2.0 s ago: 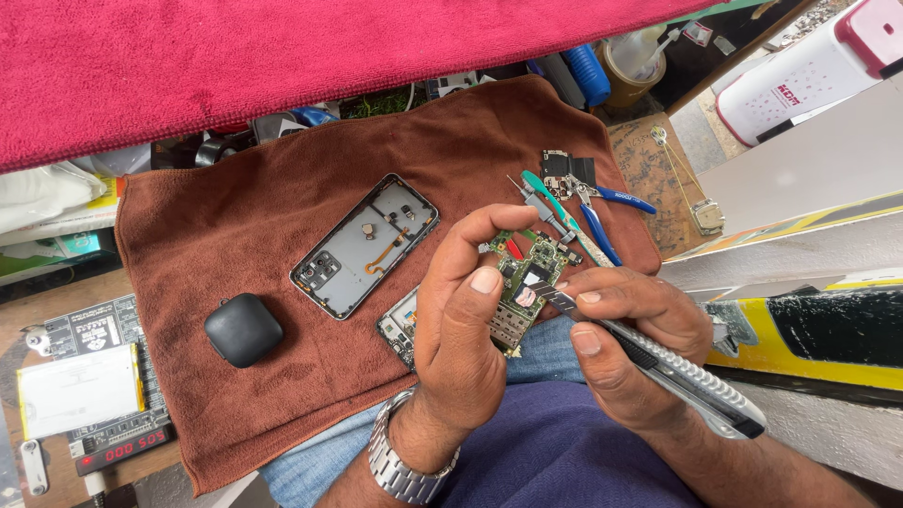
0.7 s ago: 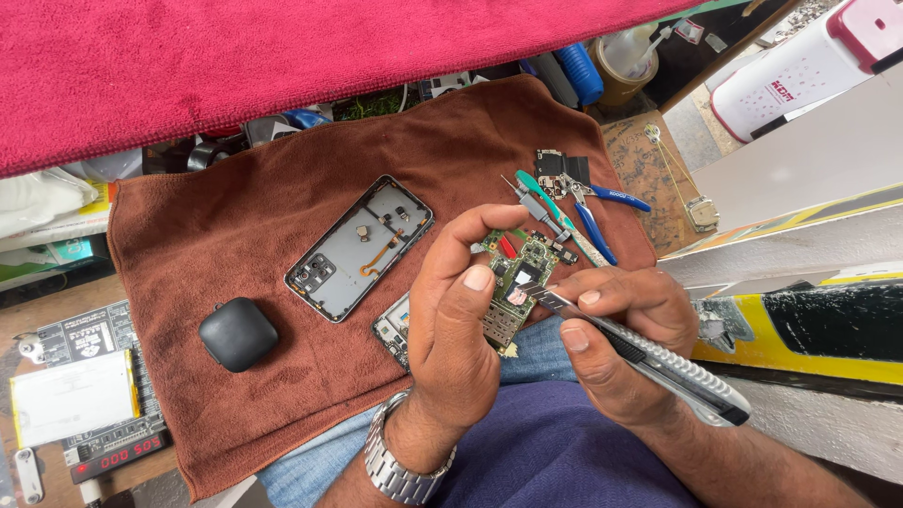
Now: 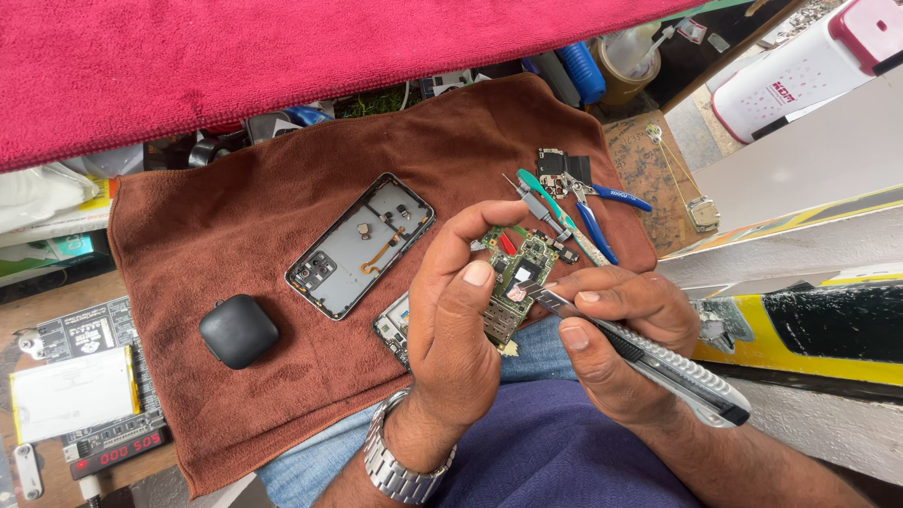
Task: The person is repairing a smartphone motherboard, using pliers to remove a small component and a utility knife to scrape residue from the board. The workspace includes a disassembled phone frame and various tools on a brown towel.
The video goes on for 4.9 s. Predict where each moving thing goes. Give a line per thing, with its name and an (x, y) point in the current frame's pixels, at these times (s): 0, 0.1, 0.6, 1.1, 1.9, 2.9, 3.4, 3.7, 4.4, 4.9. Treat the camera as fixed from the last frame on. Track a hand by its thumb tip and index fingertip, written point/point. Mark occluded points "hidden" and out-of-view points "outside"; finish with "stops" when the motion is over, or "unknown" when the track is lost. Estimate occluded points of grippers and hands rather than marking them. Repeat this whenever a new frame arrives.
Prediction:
green phone motherboard: (515, 282) (513, 282) (508, 280) (507, 275) (497, 268) (468, 255) (458, 250) stops
silver utility knife: (649, 357) (646, 356) (638, 355) (637, 332) (618, 317) (638, 212) (591, 219) (596, 215) (560, 236) (563, 239)
left hand: (478, 267)/(519, 211) (476, 266)/(518, 214) (471, 263)/(511, 213) (473, 257)/(517, 207) (469, 248)/(499, 208) (437, 244)/(461, 193) (429, 243)/(448, 190) stops
right hand: (572, 329)/(589, 301) (568, 330)/(585, 300) (558, 329)/(570, 302) (566, 314)/(575, 293) (558, 298)/(558, 278) (623, 180)/(598, 188) (555, 203)/(550, 194) (562, 202)/(555, 197) (526, 227)/(522, 215) (526, 228)/(524, 220)

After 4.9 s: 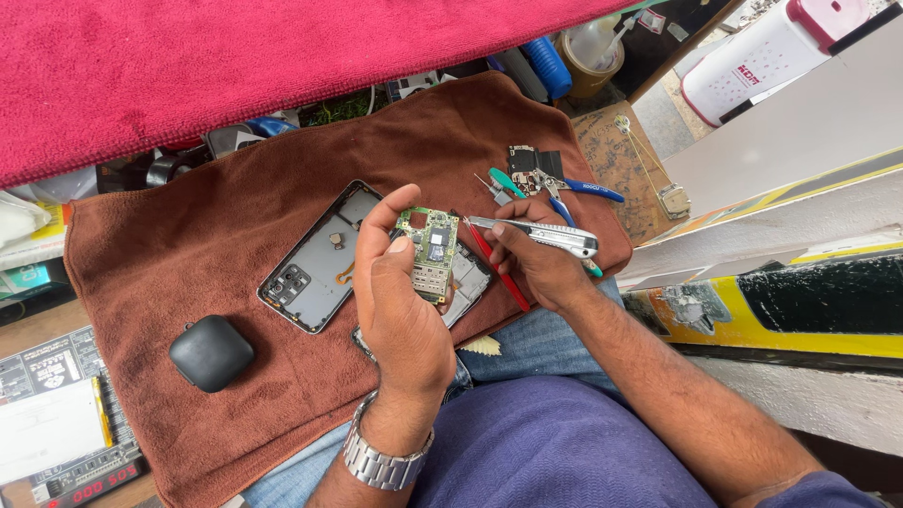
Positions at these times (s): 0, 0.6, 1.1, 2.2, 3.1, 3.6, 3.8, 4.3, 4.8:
green phone motherboard: (429, 254) (453, 268) (473, 287) (467, 275) (465, 274) (464, 276) (463, 275) (464, 274) (463, 264)
silver utility knife: (538, 234) (622, 274) (620, 339) (602, 316) (600, 315) (600, 323) (599, 320) (599, 299) (631, 297)
left hand: (398, 248)/(414, 192) (406, 257)/(443, 203) (441, 286)/(471, 213) (441, 275)/(455, 198) (442, 281)/(451, 207) (440, 279)/(444, 204) (438, 278)/(444, 204) (435, 279)/(447, 208) (449, 277)/(437, 190)
right hand: (501, 225)/(498, 218) (571, 258)/(575, 229) (563, 327)/(571, 299) (546, 299)/(559, 277) (545, 298)/(555, 278) (543, 303)/(557, 283) (541, 303)/(556, 277) (547, 294)/(551, 279) (611, 275)/(603, 230)

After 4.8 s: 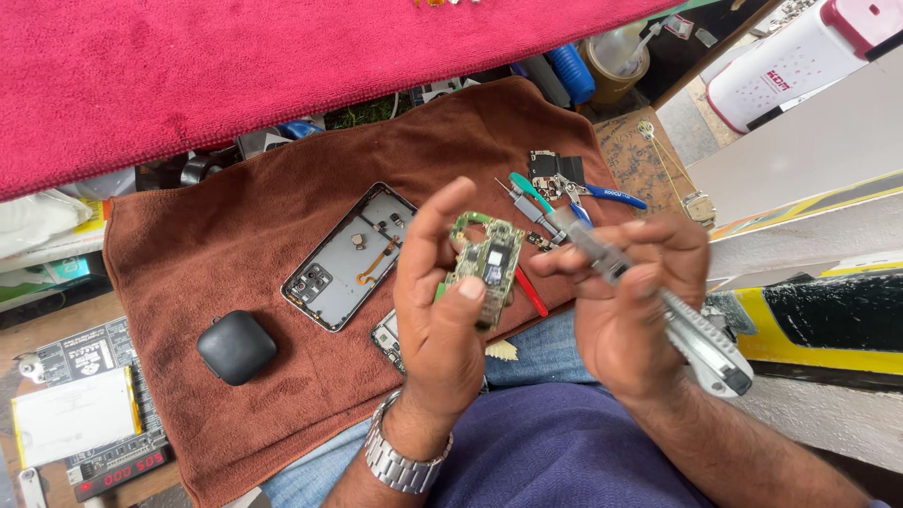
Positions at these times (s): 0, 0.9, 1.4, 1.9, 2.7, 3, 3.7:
green phone motherboard: (487, 265) (517, 246) (549, 250) (562, 254) (555, 252) (553, 258) (564, 260)
silver utility knife: (657, 303) (681, 303) (648, 307) (638, 308) (647, 302) (650, 303) (636, 305)
left hand: (473, 277)/(463, 191) (514, 258)/(512, 208) (543, 291)/(542, 223) (566, 305)/(566, 228) (551, 297)/(555, 231) (552, 302)/(558, 233) (568, 311)/(565, 235)
right hand: (637, 280)/(630, 235) (649, 269)/(642, 238) (580, 255)/(622, 243) (570, 255)/(609, 252) (568, 265)/(615, 244) (567, 264)/(611, 244) (570, 260)/(616, 250)

